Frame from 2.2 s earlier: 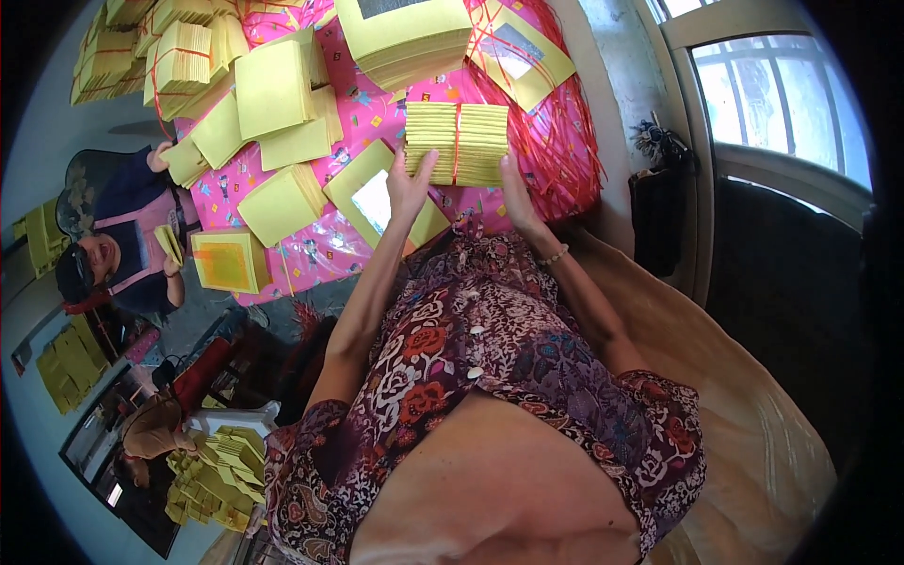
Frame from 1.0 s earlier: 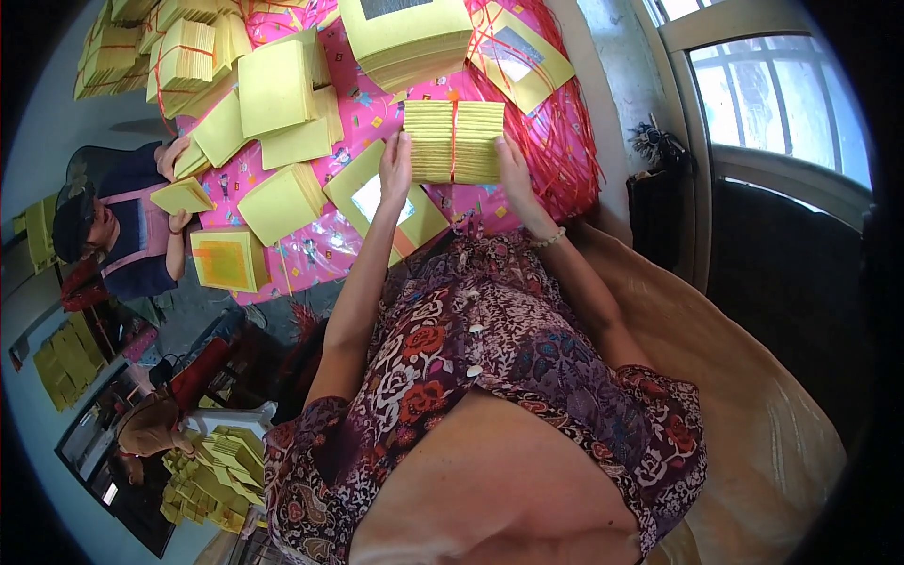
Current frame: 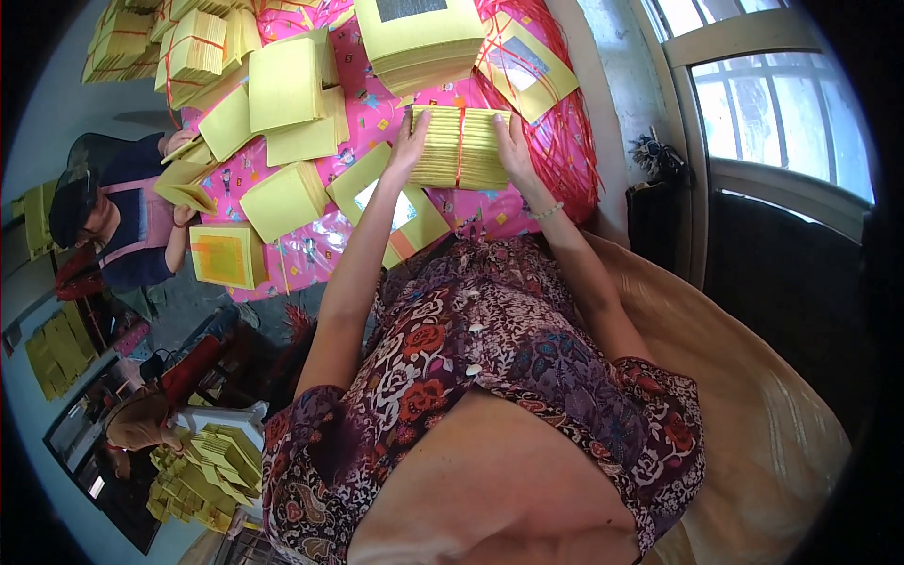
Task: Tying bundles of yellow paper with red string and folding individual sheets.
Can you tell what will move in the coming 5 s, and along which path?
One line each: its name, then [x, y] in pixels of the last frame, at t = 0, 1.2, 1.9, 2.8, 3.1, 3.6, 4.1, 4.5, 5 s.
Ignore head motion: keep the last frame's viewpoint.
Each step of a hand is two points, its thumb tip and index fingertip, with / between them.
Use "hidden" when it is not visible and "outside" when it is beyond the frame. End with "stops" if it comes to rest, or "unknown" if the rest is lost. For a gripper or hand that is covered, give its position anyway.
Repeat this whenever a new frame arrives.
yellow paper bundle tied with red string: [460, 147] [456, 147] [454, 156] [399, 206] [405, 201] [381, 198] [258, 111] outside outside
left hand: [424, 108]/[409, 109] [418, 135]/[419, 133] [398, 141]/[415, 138] [372, 211]/[369, 201] [374, 214]/[368, 201] [350, 229]/[365, 205] [224, 194]/[248, 140] [196, 14]/outside [247, 4]/outside
right hand: [498, 116]/[502, 107] [510, 142]/[498, 132] [524, 145]/[495, 131] [449, 166]/[436, 171] [446, 160]/[435, 169] [413, 162]/[413, 133] [346, 57]/[335, 25] [499, 123]/[486, 118] [546, 133]/[535, 129]

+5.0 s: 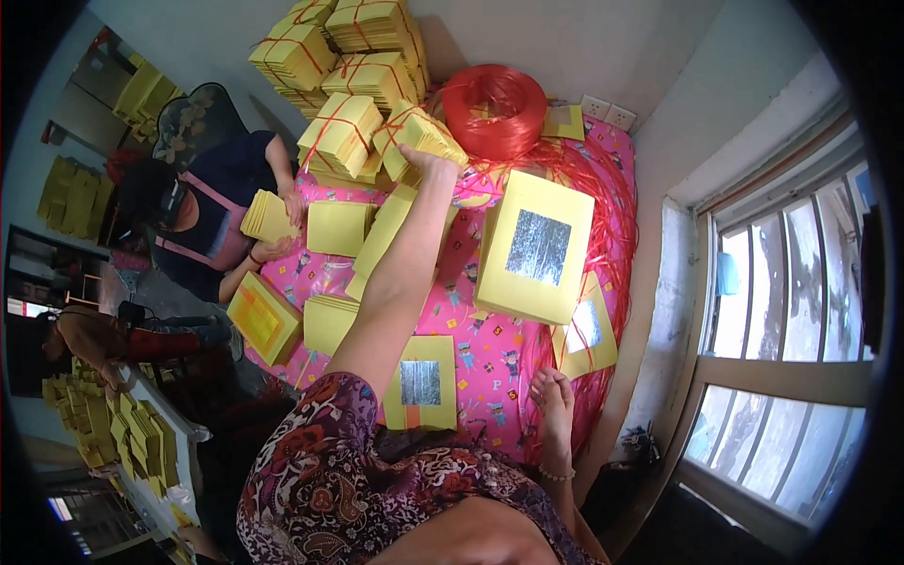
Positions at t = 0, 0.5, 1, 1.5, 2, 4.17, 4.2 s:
yellow paper bundle tied with red string: [418, 141] [423, 150] [435, 153] hidden hidden hidden hidden
left hand: [406, 136]/[426, 126] [431, 130]/[448, 122] [448, 139]/[462, 136] [387, 189]/[401, 178] [403, 387]/[388, 378] [429, 414]/[407, 381] [426, 409]/[405, 378]
right hand: [552, 377]/[546, 370] [554, 372]/[548, 367] [560, 376]/[553, 371] [532, 381]/[525, 374] [480, 380]/[487, 368] [450, 337]/[458, 314] [454, 338]/[463, 314]

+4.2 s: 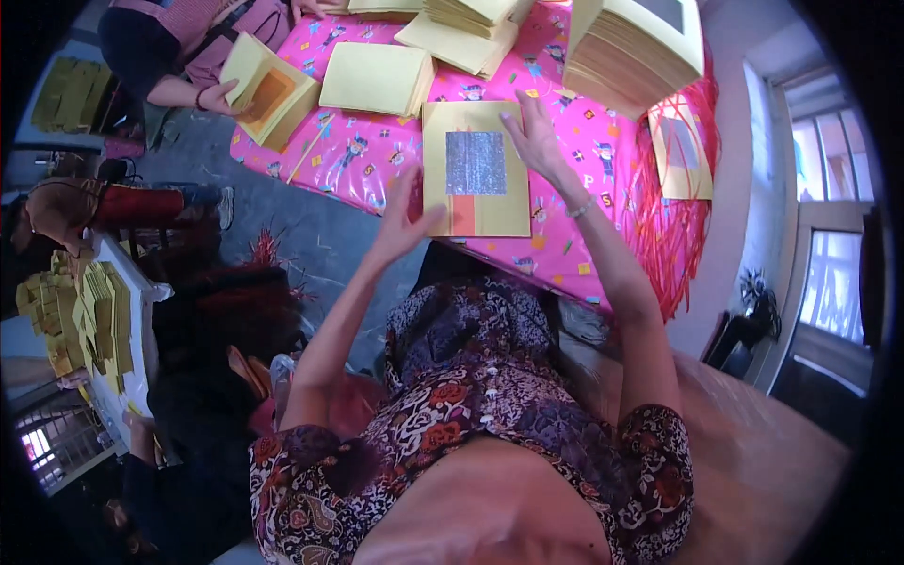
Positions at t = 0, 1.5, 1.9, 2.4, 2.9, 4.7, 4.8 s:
yellow paper sheets with silver foil square: [476, 168] [481, 179] [482, 182] [484, 182] [484, 182] [490, 180] [489, 177]
left hand: [444, 221]/[420, 174] [456, 230]/[448, 186] [453, 232]/[455, 213] [455, 222]/[451, 213] [457, 215]/[451, 207] [471, 231]/[465, 207] [475, 230]/[463, 205]
right hand: [496, 126]/[509, 102] [506, 228]/[518, 185] [508, 233]/[514, 210] [507, 228]/[520, 216] [511, 220]/[523, 214] [514, 219]/[528, 211] [514, 216]/[528, 209]

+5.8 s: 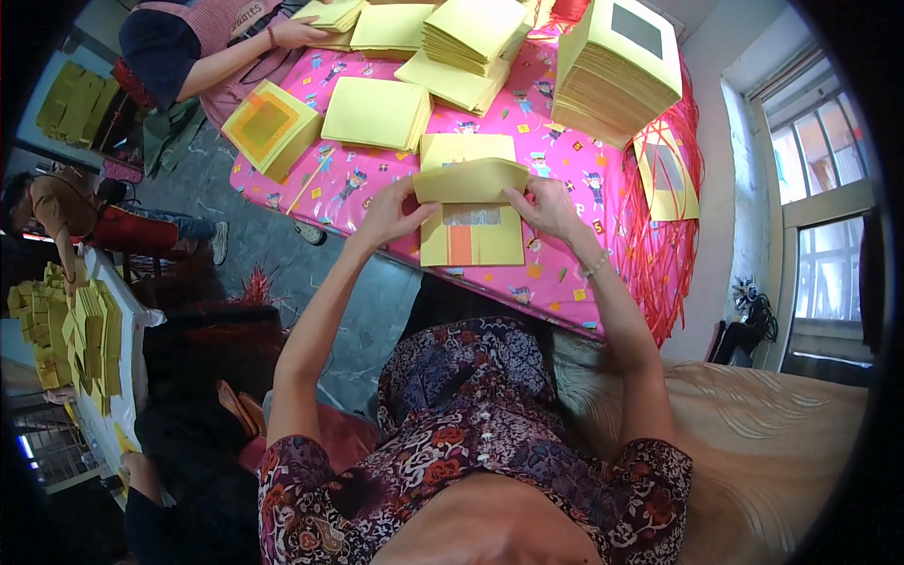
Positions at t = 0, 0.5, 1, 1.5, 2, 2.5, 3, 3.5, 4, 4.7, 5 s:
left hand: [438, 208]/[430, 192] [439, 177]/[427, 188] [437, 178]/[425, 189] [437, 180]/[424, 183] [434, 181]/[422, 183] [431, 190]/[420, 189] [431, 189]/[420, 187] [433, 183]/[416, 181] [434, 179]/[412, 172] [441, 177]/[444, 172] [468, 184]/[448, 171]
right hand: [510, 193]/[520, 194] [515, 168]/[522, 185] [506, 173]/[521, 185] [506, 177]/[521, 186] [503, 178]/[520, 188] [505, 190]/[525, 195] [506, 189]/[524, 195] [504, 183]/[522, 190] [500, 180]/[519, 186] stops

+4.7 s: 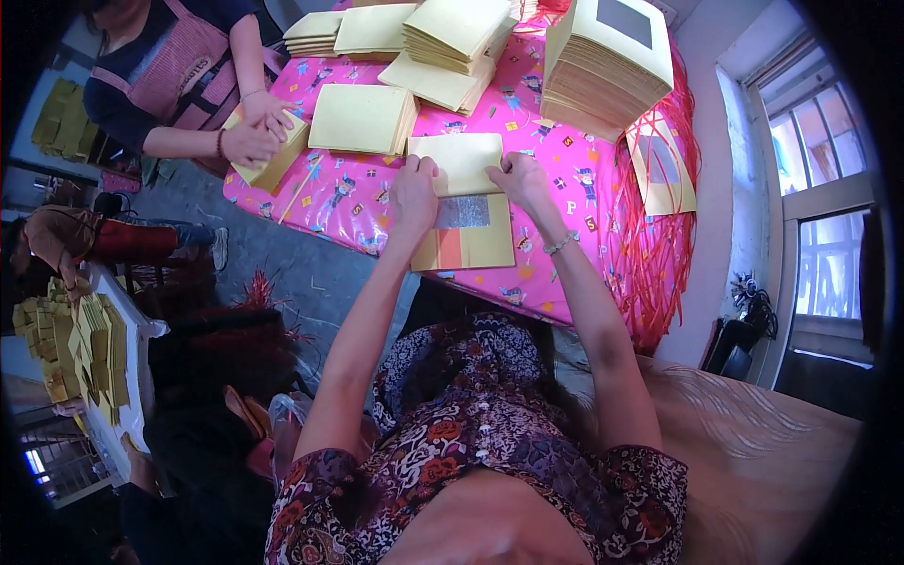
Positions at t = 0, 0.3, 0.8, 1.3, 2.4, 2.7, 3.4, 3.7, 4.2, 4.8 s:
yellow paper sheets with silver foil square: [456, 165] [456, 165] [453, 164] [455, 165] [456, 167] [454, 168] [455, 167] [457, 164] [457, 154] [563, 187]
left hand: [428, 178]/[431, 172] [455, 184]/[434, 171] [455, 184]/[432, 170] [457, 187]/[434, 170] [425, 191]/[427, 176] [419, 192]/[422, 176] [418, 197]/[428, 189] [419, 187]/[429, 181] [437, 223]/[407, 187] [449, 269]/[451, 231]
right hand: [488, 171]/[507, 175] [486, 173]/[506, 177] [489, 194]/[492, 179] [490, 221]/[475, 192] [478, 224]/[468, 190] [470, 229]/[464, 190] [467, 230]/[481, 182] [479, 205]/[479, 179] [486, 183]/[482, 168] [583, 222]/[582, 202]

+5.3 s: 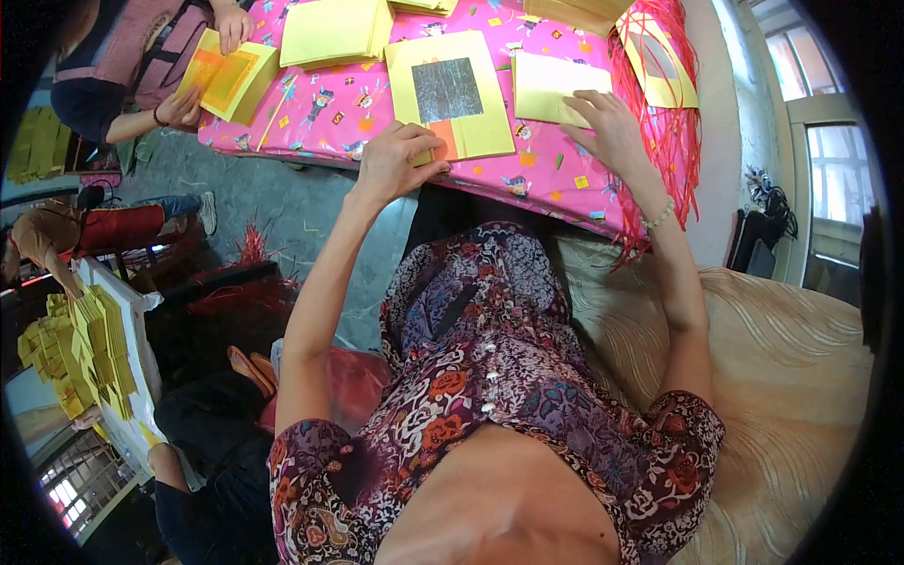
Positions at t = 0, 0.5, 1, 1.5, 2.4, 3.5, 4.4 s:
yellow paper sheets with silver foil square: [449, 95] [450, 94] [450, 92] [448, 94] [438, 74] [437, 53] [438, 53]
left hand: [442, 164]/[436, 144] [437, 154]/[436, 143] [435, 144]/[433, 142] [436, 144]/[430, 143] [408, 134]/[411, 102] [414, 79]/[386, 61] [414, 79]/[399, 65]
right hand: [571, 124]/[574, 100] [493, 154]/[490, 135] [489, 142]/[493, 139] [488, 142]/[494, 141] [489, 121]/[494, 108] [482, 76]/[502, 79] [482, 76]/[503, 78]

